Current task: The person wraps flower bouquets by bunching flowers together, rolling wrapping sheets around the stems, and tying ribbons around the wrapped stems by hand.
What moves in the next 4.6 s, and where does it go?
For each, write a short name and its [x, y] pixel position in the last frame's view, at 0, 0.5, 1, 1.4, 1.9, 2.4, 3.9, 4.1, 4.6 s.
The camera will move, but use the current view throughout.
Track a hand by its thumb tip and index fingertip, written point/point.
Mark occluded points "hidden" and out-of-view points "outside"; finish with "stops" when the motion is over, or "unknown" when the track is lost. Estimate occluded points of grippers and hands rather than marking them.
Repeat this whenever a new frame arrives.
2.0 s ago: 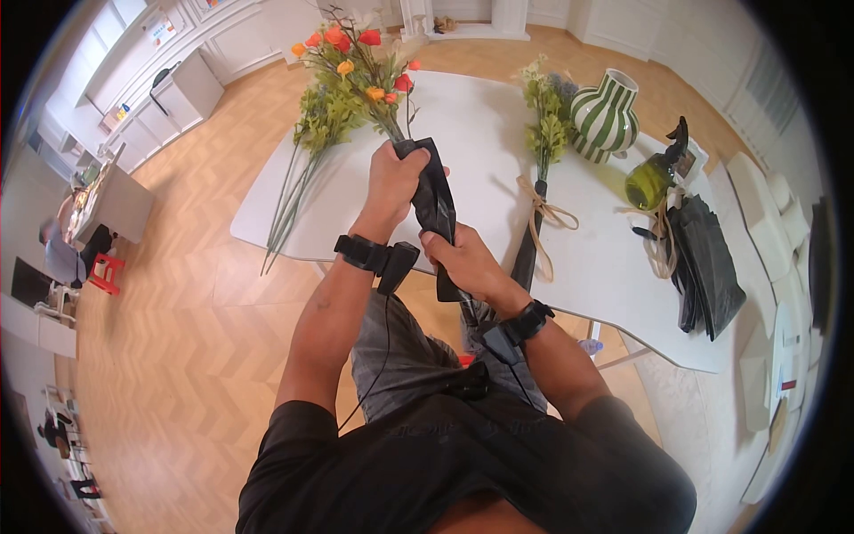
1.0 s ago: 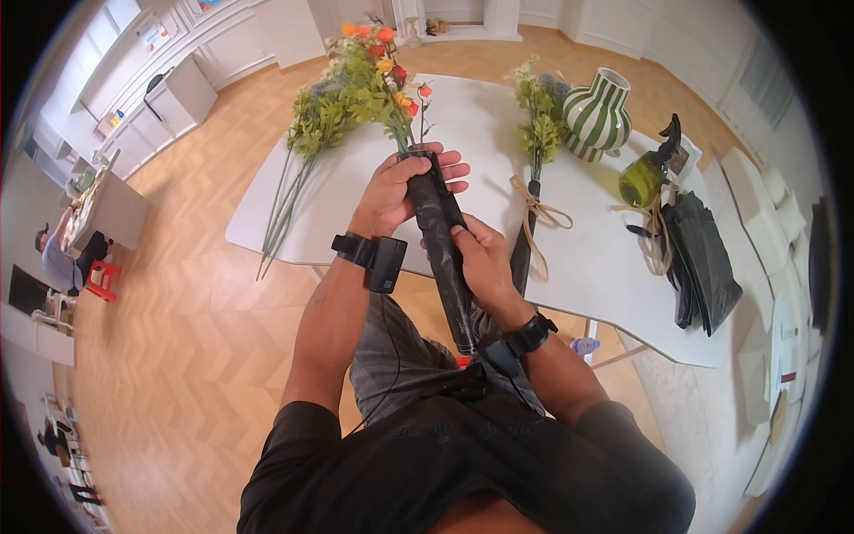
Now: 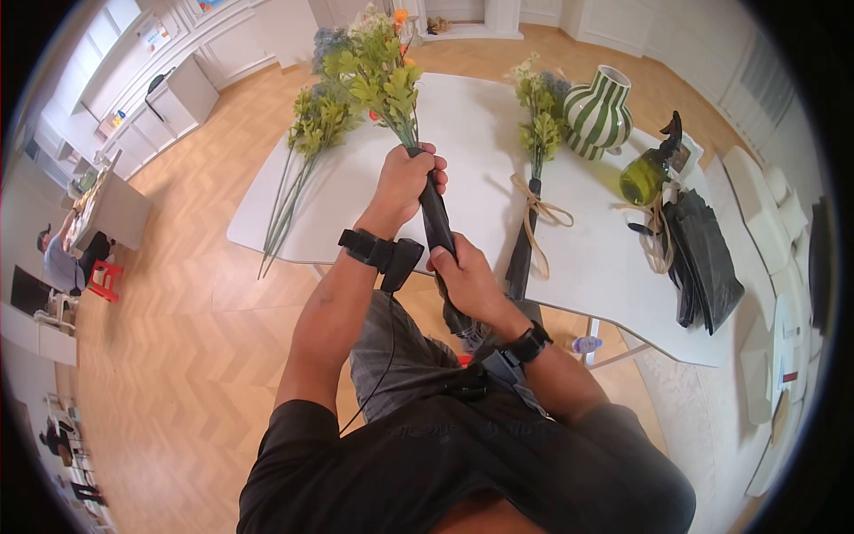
left hand: [430, 159]/[432, 152] [422, 137]/[425, 137] [441, 152]/[431, 142] [443, 150]/[431, 141] [430, 136]/[435, 137] [436, 142]/[428, 153] [425, 115]/[426, 130] [415, 110]/[427, 123] [421, 124]/[443, 139]
right hand: [438, 249]/[443, 247] [457, 240]/[430, 243] [445, 232]/[463, 192] [426, 246]/[438, 232] [435, 238]/[424, 248] [421, 251]/[422, 255] [425, 255]/[429, 253] [483, 211]/[423, 236] [432, 236]/[427, 260]

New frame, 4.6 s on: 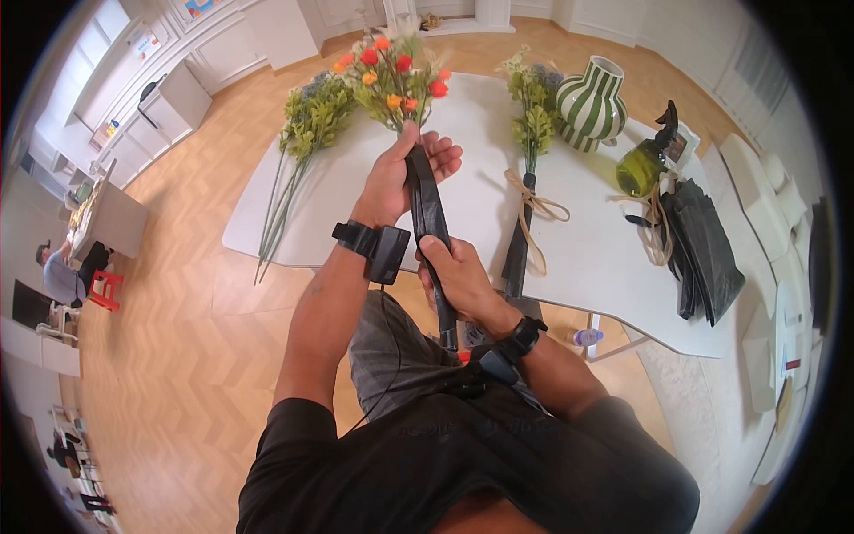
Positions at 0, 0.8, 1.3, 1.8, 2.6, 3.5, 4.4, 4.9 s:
red and orange flower bouquet in black wrap: [415, 151] [421, 181] [438, 175] [428, 184] [423, 183] [362, 167] [396, 161] [415, 177]
tan ribbon: [657, 227] [657, 227] [657, 227] [662, 229] [695, 206] [487, 185] [602, 189] [635, 270]
left hand: [410, 123]/[433, 136] [427, 206]/[449, 215] [429, 208]/[440, 217] [422, 213]/[434, 222] [422, 216]/[438, 226] [363, 206]/[385, 212] [394, 202]/[411, 209] [408, 211]/[421, 217]
right hand: [425, 236]/[421, 260] [426, 268]/[422, 285] [443, 287]/[442, 305] [679, 235]/[678, 240] [770, 132]/[763, 132] [508, 129]/[512, 136] [634, 82]/[630, 79] [664, 231]/[663, 227]

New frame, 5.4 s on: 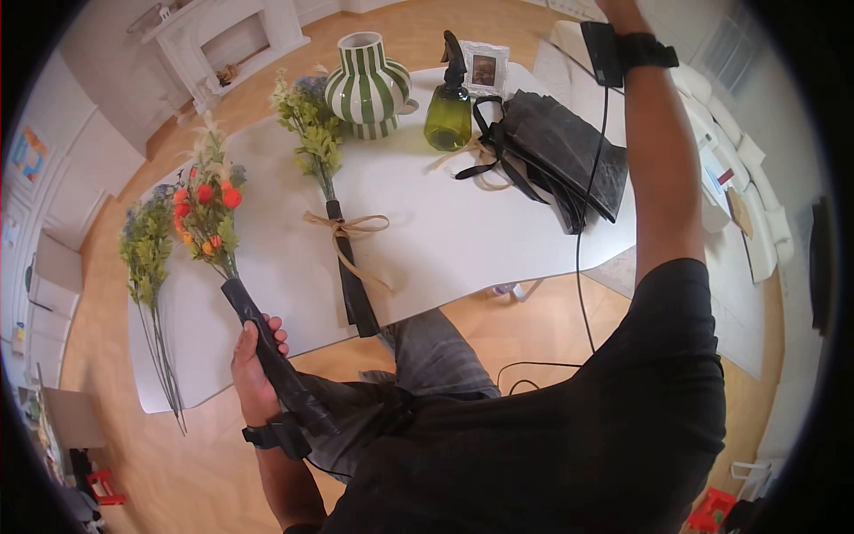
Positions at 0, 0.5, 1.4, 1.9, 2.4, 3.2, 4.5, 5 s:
red and orange flower bouquet in black wrap: [235, 287] [226, 290] [224, 295] [220, 297] [215, 299] [222, 296] [233, 288] [241, 286]
black ribbon: [494, 147] [504, 141] [491, 72] [290, 143] [142, 253] [277, 282] [270, 296] [273, 297]
right hand: outside [549, 131]/[552, 132] outside unknown

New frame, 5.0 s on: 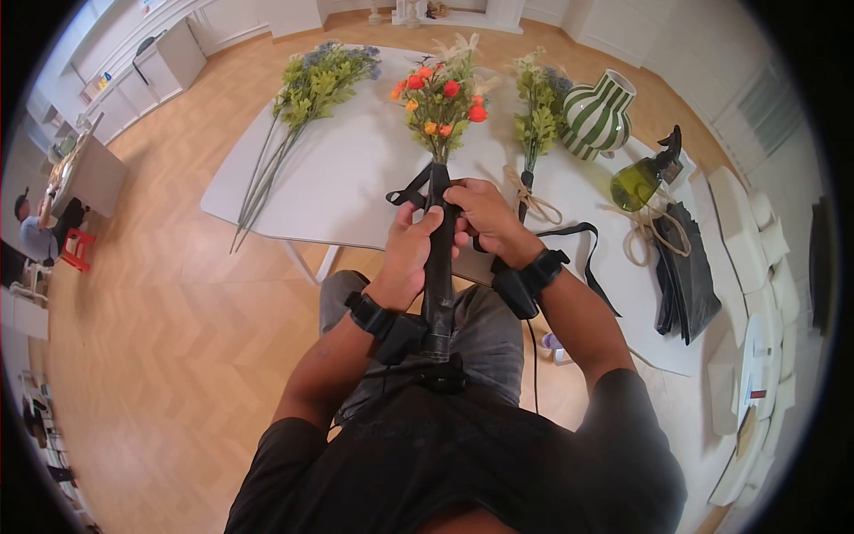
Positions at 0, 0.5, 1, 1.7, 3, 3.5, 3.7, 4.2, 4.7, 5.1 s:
red and orange flower bouquet in black wrap: [439, 172] [441, 175] [445, 179] [441, 183] [442, 172] [430, 173] [428, 176] [466, 172] [453, 159] [435, 169]
black ribbon: [444, 203] [446, 205] [430, 203] [422, 176] [412, 185] [406, 197] [419, 215] [447, 220] [438, 208] [410, 215]
left hand: [440, 207]/[437, 201] [439, 209]/[430, 211] [444, 214]/[436, 214] [439, 214]/[434, 213] [438, 203]/[441, 202] [424, 209]/[427, 209] [422, 210]/[424, 210] [463, 204]/[469, 205] [442, 188]/[451, 187] [418, 203]/[428, 197]
right hand: [449, 196]/[436, 198] [453, 199]/[447, 204] [419, 107]/[409, 111] [441, 166]/[453, 165] [446, 187]/[430, 169] [445, 202]/[439, 205] [470, 221]/[469, 221] [419, 360]/[398, 331] [419, 351]/[408, 341] [463, 300]/[468, 307]

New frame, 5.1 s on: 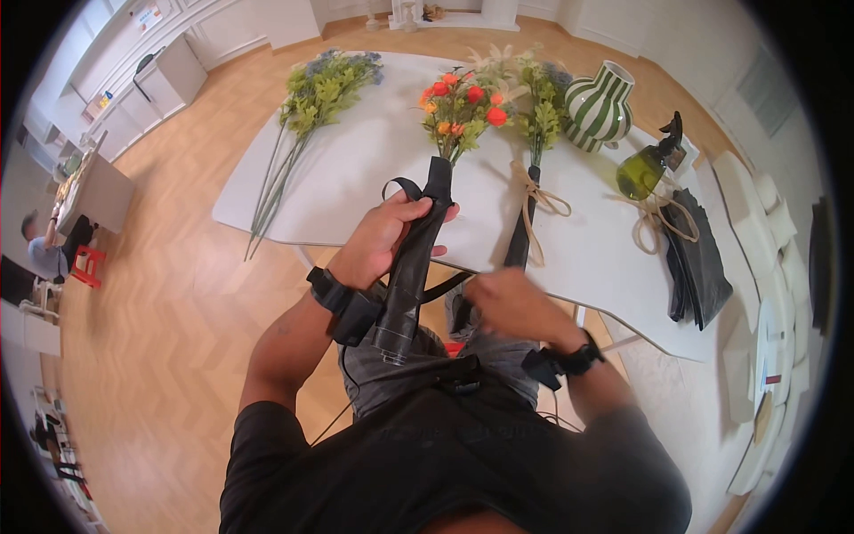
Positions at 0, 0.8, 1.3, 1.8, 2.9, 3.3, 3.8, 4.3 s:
red and orange flower bouquet in black wrap: [442, 167] [460, 190] [463, 180] [461, 177] [456, 180] stops
black ribbon: [420, 214] [445, 216] [438, 208] [429, 201] [424, 218] [423, 201] [426, 183] [450, 193]
left hand: [428, 201]/[437, 195] [450, 226]/[457, 221] [457, 220]/[463, 213] [445, 215]/[448, 208] [435, 229]/[428, 229] [428, 203]/[435, 204] [423, 211]/[421, 165] [425, 210]/[437, 154]
right hand: [476, 295]/[481, 302] [417, 114]/[403, 134] [475, 222]/[470, 209] [466, 218]/[464, 211] [454, 202]/[454, 206] [444, 208]/[449, 209] [443, 217]/[445, 218] [433, 243]/[443, 235]

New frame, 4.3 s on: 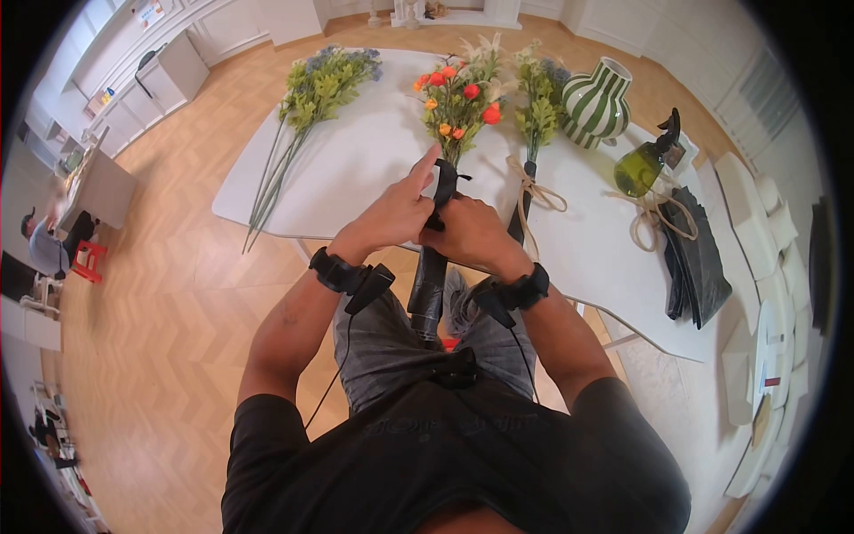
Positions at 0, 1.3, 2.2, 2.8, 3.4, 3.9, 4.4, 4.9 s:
black ribbon: [444, 187] [439, 210] [440, 199] [432, 203] [428, 210] [429, 211] [425, 214] [424, 226]
left hand: [419, 203]/[432, 148] [410, 215]/[418, 214] [429, 212]/[430, 215] [426, 214]/[433, 213] [430, 200]/[426, 203] [408, 201]/[421, 197] [393, 207]/[407, 206] [395, 196]/[393, 202]
right hand: [428, 236]/[438, 228] [436, 211]/[436, 215] [441, 209]/[441, 213] [439, 210]/[443, 200] [445, 213]/[445, 197] [447, 214]/[448, 200] [447, 221]/[450, 205] [470, 241]/[469, 229]

